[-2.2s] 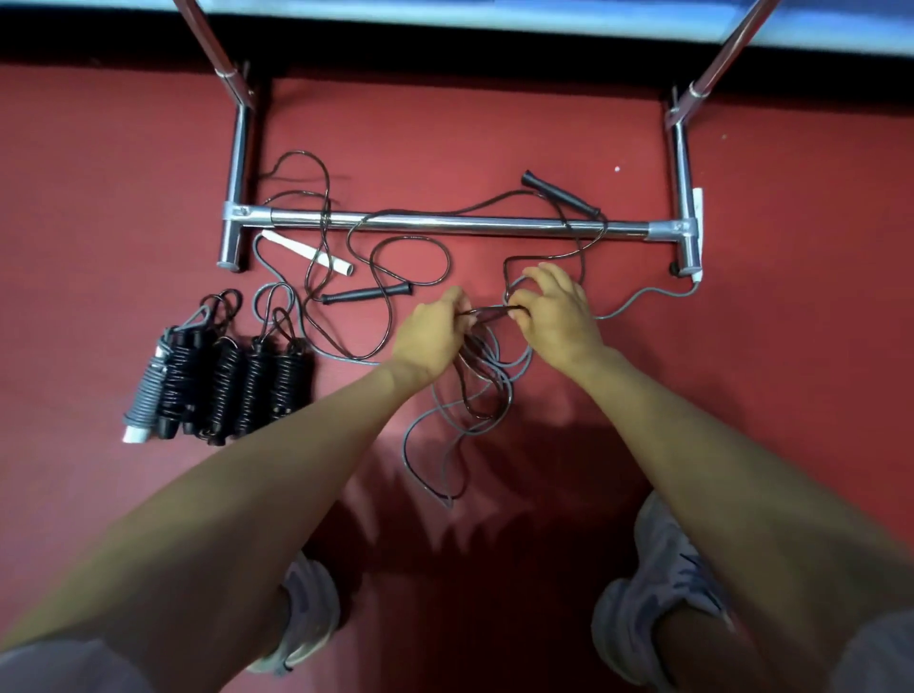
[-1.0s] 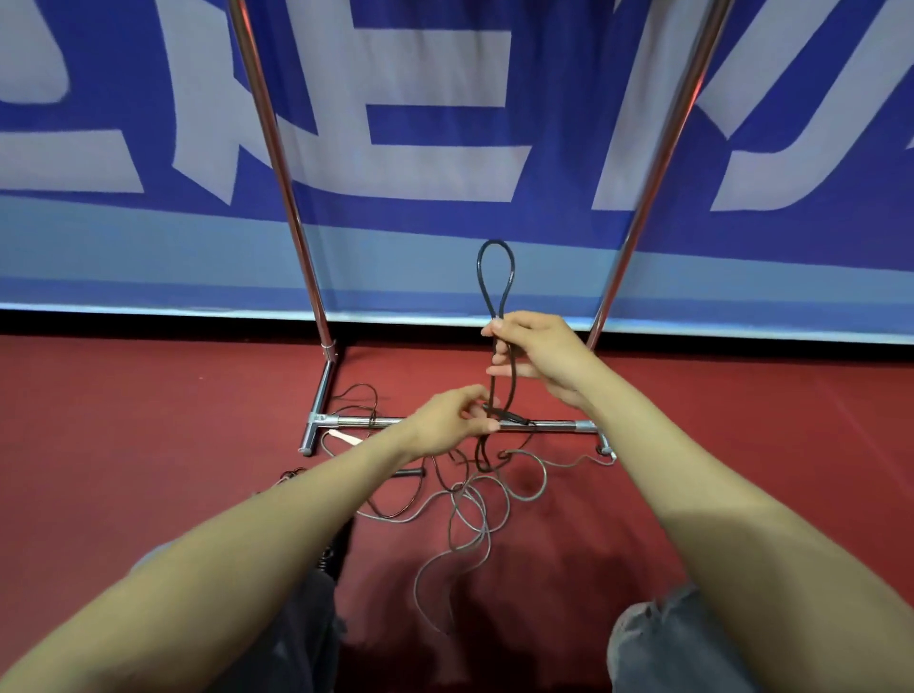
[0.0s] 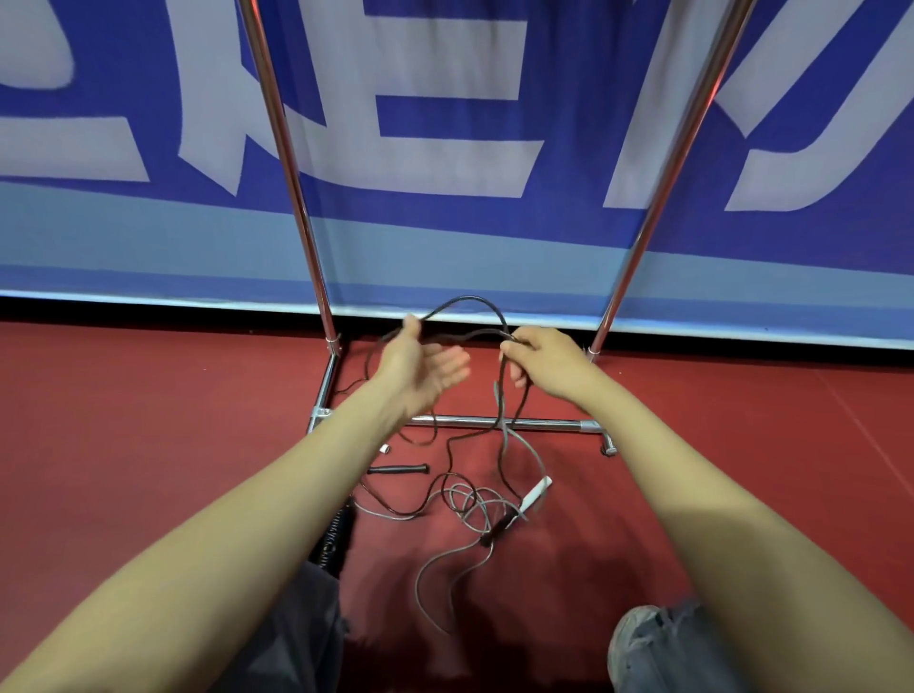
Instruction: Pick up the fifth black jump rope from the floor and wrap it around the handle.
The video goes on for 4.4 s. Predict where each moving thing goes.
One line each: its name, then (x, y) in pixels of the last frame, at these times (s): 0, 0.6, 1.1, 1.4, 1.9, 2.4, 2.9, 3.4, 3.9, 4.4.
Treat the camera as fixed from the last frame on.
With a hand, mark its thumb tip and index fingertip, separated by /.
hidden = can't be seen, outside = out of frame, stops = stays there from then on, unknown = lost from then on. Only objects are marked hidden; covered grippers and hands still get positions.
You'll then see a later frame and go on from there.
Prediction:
black jump rope: (493, 343) (483, 366) (479, 350) (497, 350) (507, 359) (497, 372) (462, 366) (477, 388) (455, 396) (480, 376)
left hand: (430, 321)/(458, 341) (484, 333)/(491, 338) (474, 301)/(484, 305) (428, 281)/(458, 297) (519, 386)/(510, 371) (500, 342)/(507, 347) (487, 317)/(488, 320) (476, 350)/(471, 366) (439, 310)/(453, 327) (441, 311)/(449, 321)
right hand: (503, 346)/(504, 364) (514, 316)/(504, 333) (484, 387)/(478, 367) (493, 347)/(497, 358) (504, 306)/(512, 325) (521, 304)/(508, 313) (468, 369)/(485, 338) (506, 354)/(502, 356) (520, 366)/(517, 358) (471, 361)/(477, 361)

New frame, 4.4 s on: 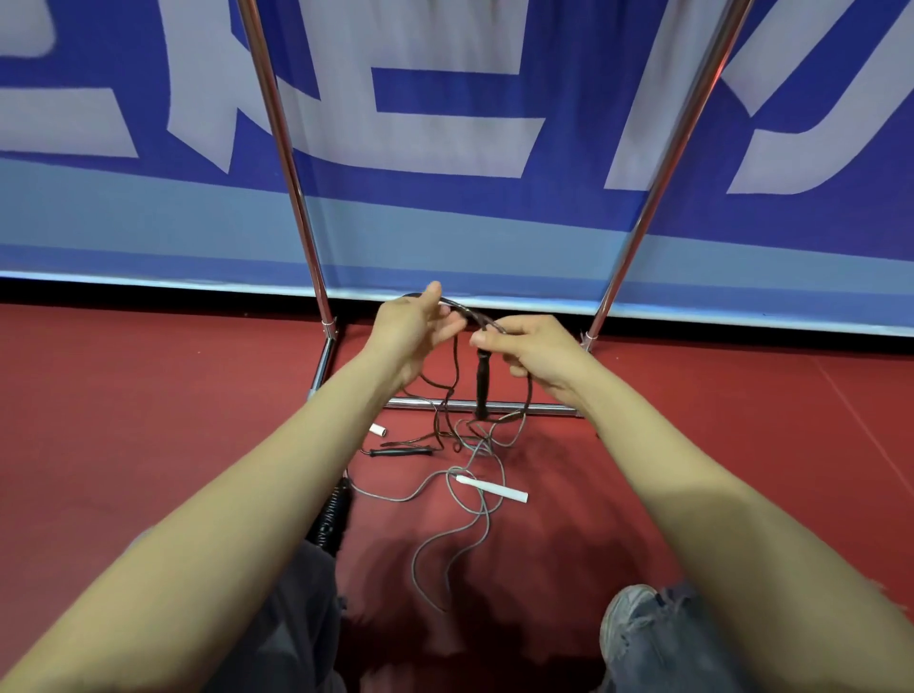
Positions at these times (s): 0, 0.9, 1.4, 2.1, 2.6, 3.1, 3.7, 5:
black jump rope: (478, 357) (494, 362) (462, 341) (437, 347) (470, 344) (482, 376) (454, 354) (454, 344)
left hand: (439, 292)/(447, 301) (522, 412)/(489, 343) (493, 324)/(468, 315) (469, 305)/(462, 319) (506, 335)/(483, 320) (502, 407)/(500, 379) (497, 351)/(471, 336) (481, 301)/(484, 308)
right hand: (469, 342)/(475, 342) (515, 314)/(532, 287) (514, 358)/(547, 328) (516, 285)/(515, 286) (491, 404)/(480, 377) (522, 280)/(510, 290) (527, 359)/(515, 348) (461, 406)/(463, 386)

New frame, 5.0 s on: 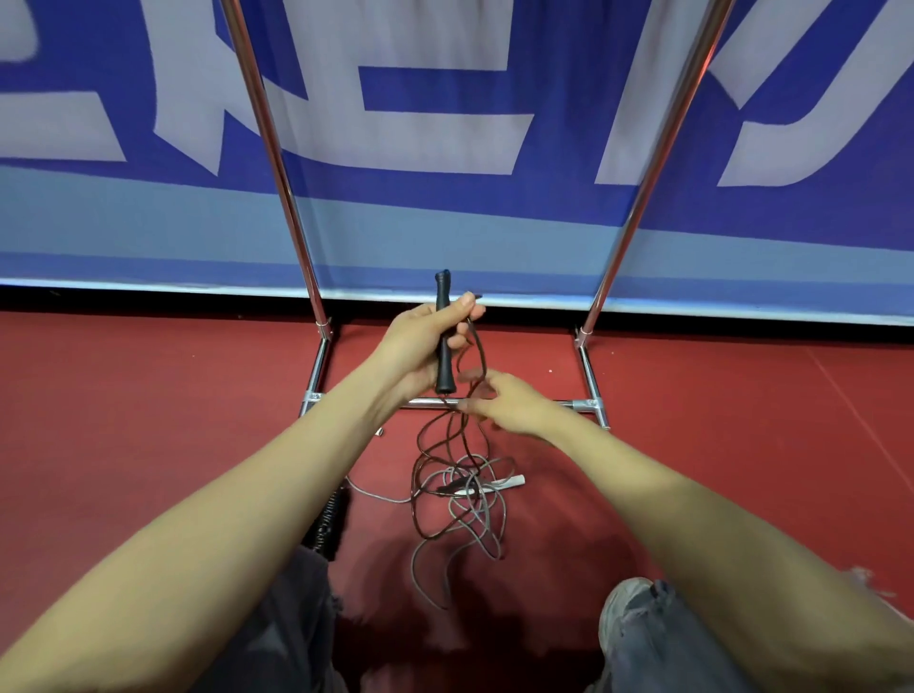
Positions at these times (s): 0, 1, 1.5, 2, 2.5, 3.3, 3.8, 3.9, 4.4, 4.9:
black jump rope: (446, 343) (457, 367) (452, 350) (480, 344) (482, 349) (515, 368) (510, 393) (507, 393) (512, 381) (494, 348)
left hand: (471, 299)/(474, 306) (469, 293)/(467, 301) (452, 275)/(460, 282) (460, 316)/(480, 315) (467, 322)/(474, 318) (455, 310)/(442, 324) (460, 323)/(456, 323) (461, 323)/(458, 324) (455, 321)/(453, 328) (449, 318)/(445, 322)
right hand: (455, 404)/(457, 385) (482, 419)/(450, 404) (461, 392)/(459, 376) (506, 313)/(501, 317) (469, 334)/(458, 310) (513, 377)/(486, 350) (498, 383)/(500, 393) (494, 391)/(476, 393) (498, 389)/(484, 381) (512, 366)/(494, 301)

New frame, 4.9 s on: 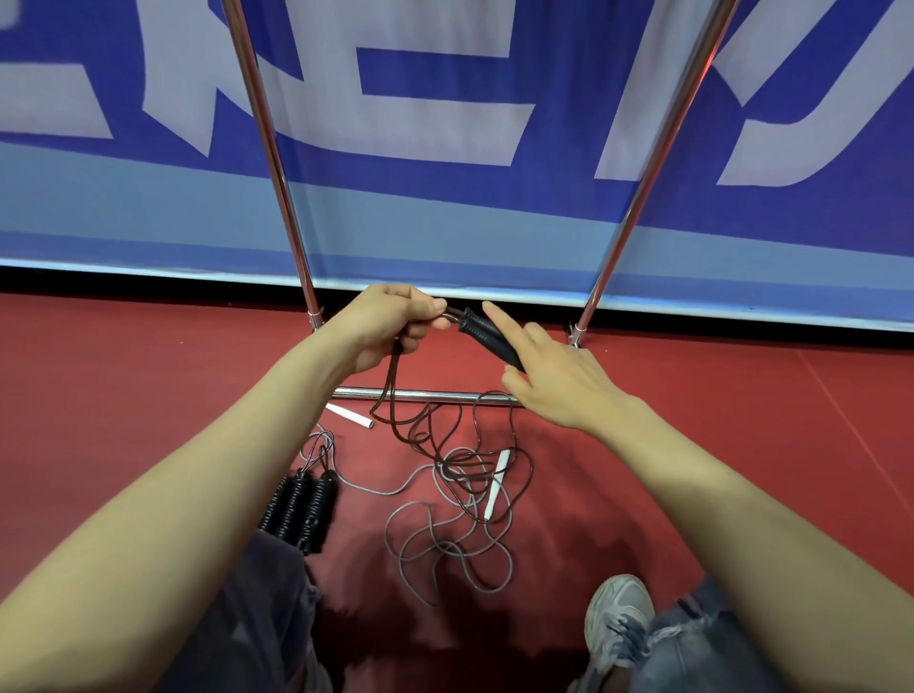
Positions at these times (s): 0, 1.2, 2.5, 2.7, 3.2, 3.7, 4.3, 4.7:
black jump rope: (488, 340) (527, 292) (501, 293) (501, 294) (484, 299) (496, 274) (516, 253) (461, 363)
left hand: (443, 309)/(438, 312) (528, 343)/(513, 340) (460, 254)/(482, 269) (470, 274)/(472, 260) (424, 272)/(442, 266) (434, 229)/(422, 239) (494, 321)/(461, 314) (433, 353)/(429, 333)
right hand: (506, 359)/(490, 292) (528, 261)/(518, 251) (488, 326)/(547, 244) (483, 332)/(539, 247) (493, 334)/(499, 275) (494, 307)/(493, 262) (510, 275)/(506, 246) (478, 390)/(464, 367)

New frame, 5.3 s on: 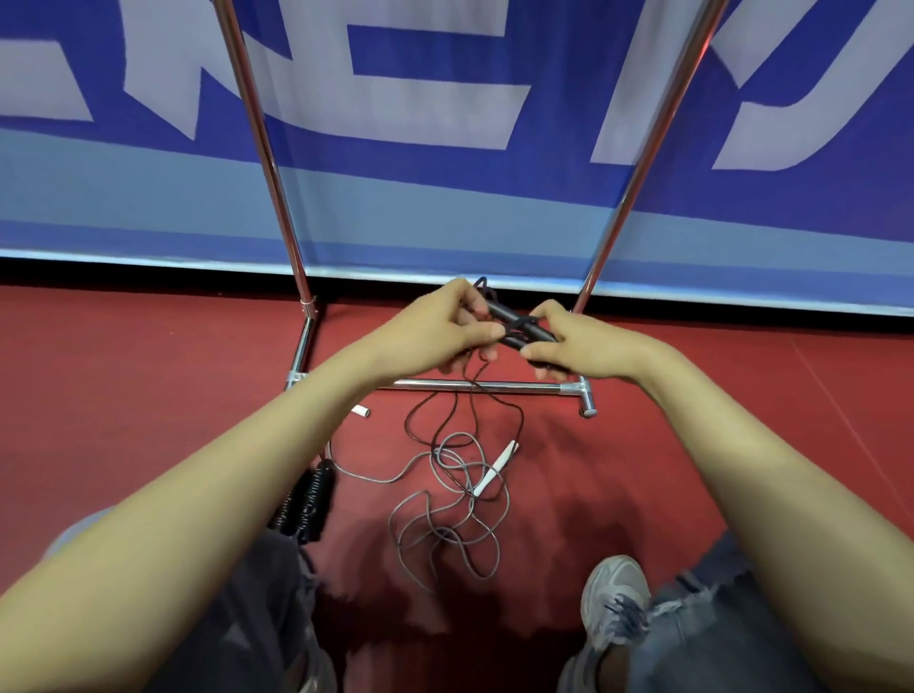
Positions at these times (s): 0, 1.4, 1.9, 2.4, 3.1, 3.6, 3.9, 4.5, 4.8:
black jump rope: (514, 329) (466, 377) (505, 306) (510, 258) (516, 235) (483, 252) (465, 388) (530, 263) (533, 257)
right hand: (519, 353)/(529, 337) (498, 404)/(489, 378) (492, 334)/(503, 311) (501, 283)/(518, 274) (526, 241)/(537, 251) (502, 264)/(510, 256) (479, 409)/(484, 379) (526, 285)/(548, 271) (523, 280)/(548, 262)

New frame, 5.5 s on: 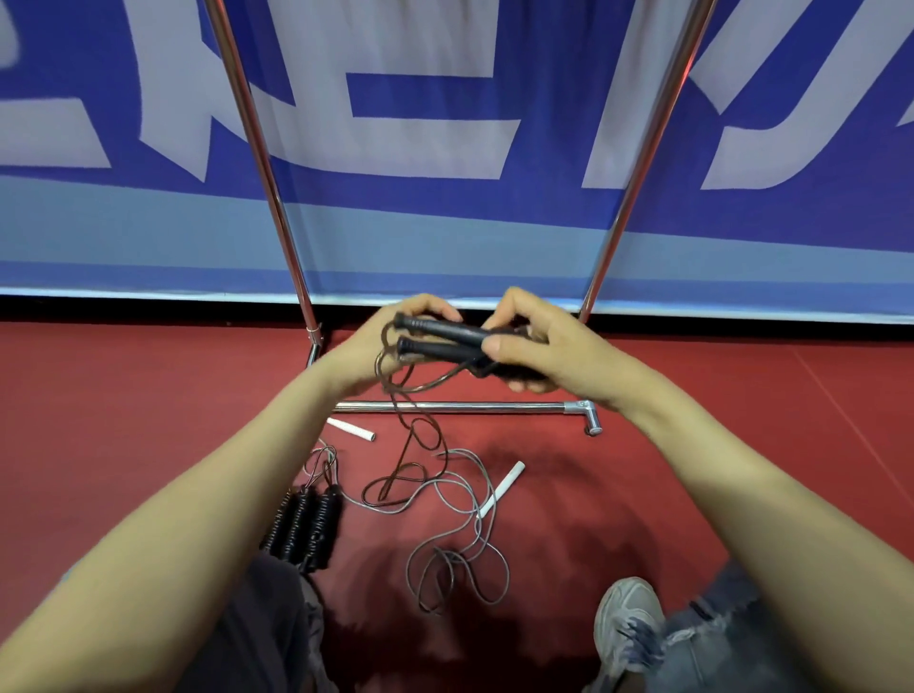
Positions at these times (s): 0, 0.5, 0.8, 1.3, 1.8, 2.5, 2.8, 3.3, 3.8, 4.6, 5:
black jump rope: (464, 350) (495, 361) (509, 281) (492, 284) (497, 288) (460, 401) (503, 311) (518, 272) (504, 264) (475, 343) (515, 327)
left hand: (468, 357)/(462, 328) (488, 345)/(477, 321) (493, 325)/(473, 301) (490, 322)/(478, 305) (491, 329)/(465, 303) (462, 366)/(469, 317) (492, 343)/(479, 297) (485, 318)/(480, 296) (502, 331)/(472, 315) (443, 332)/(446, 310) (496, 333)/(483, 309)
right hand: (483, 343)/(497, 337) (487, 375)/(491, 341) (511, 294)/(514, 287) (496, 290)/(504, 298) (506, 290)/(517, 306) (459, 419)/(462, 349) (494, 328)/(507, 268) (514, 293)/(535, 241) (511, 280)/(521, 232) (483, 320)/(467, 297) (488, 331)/(487, 292)

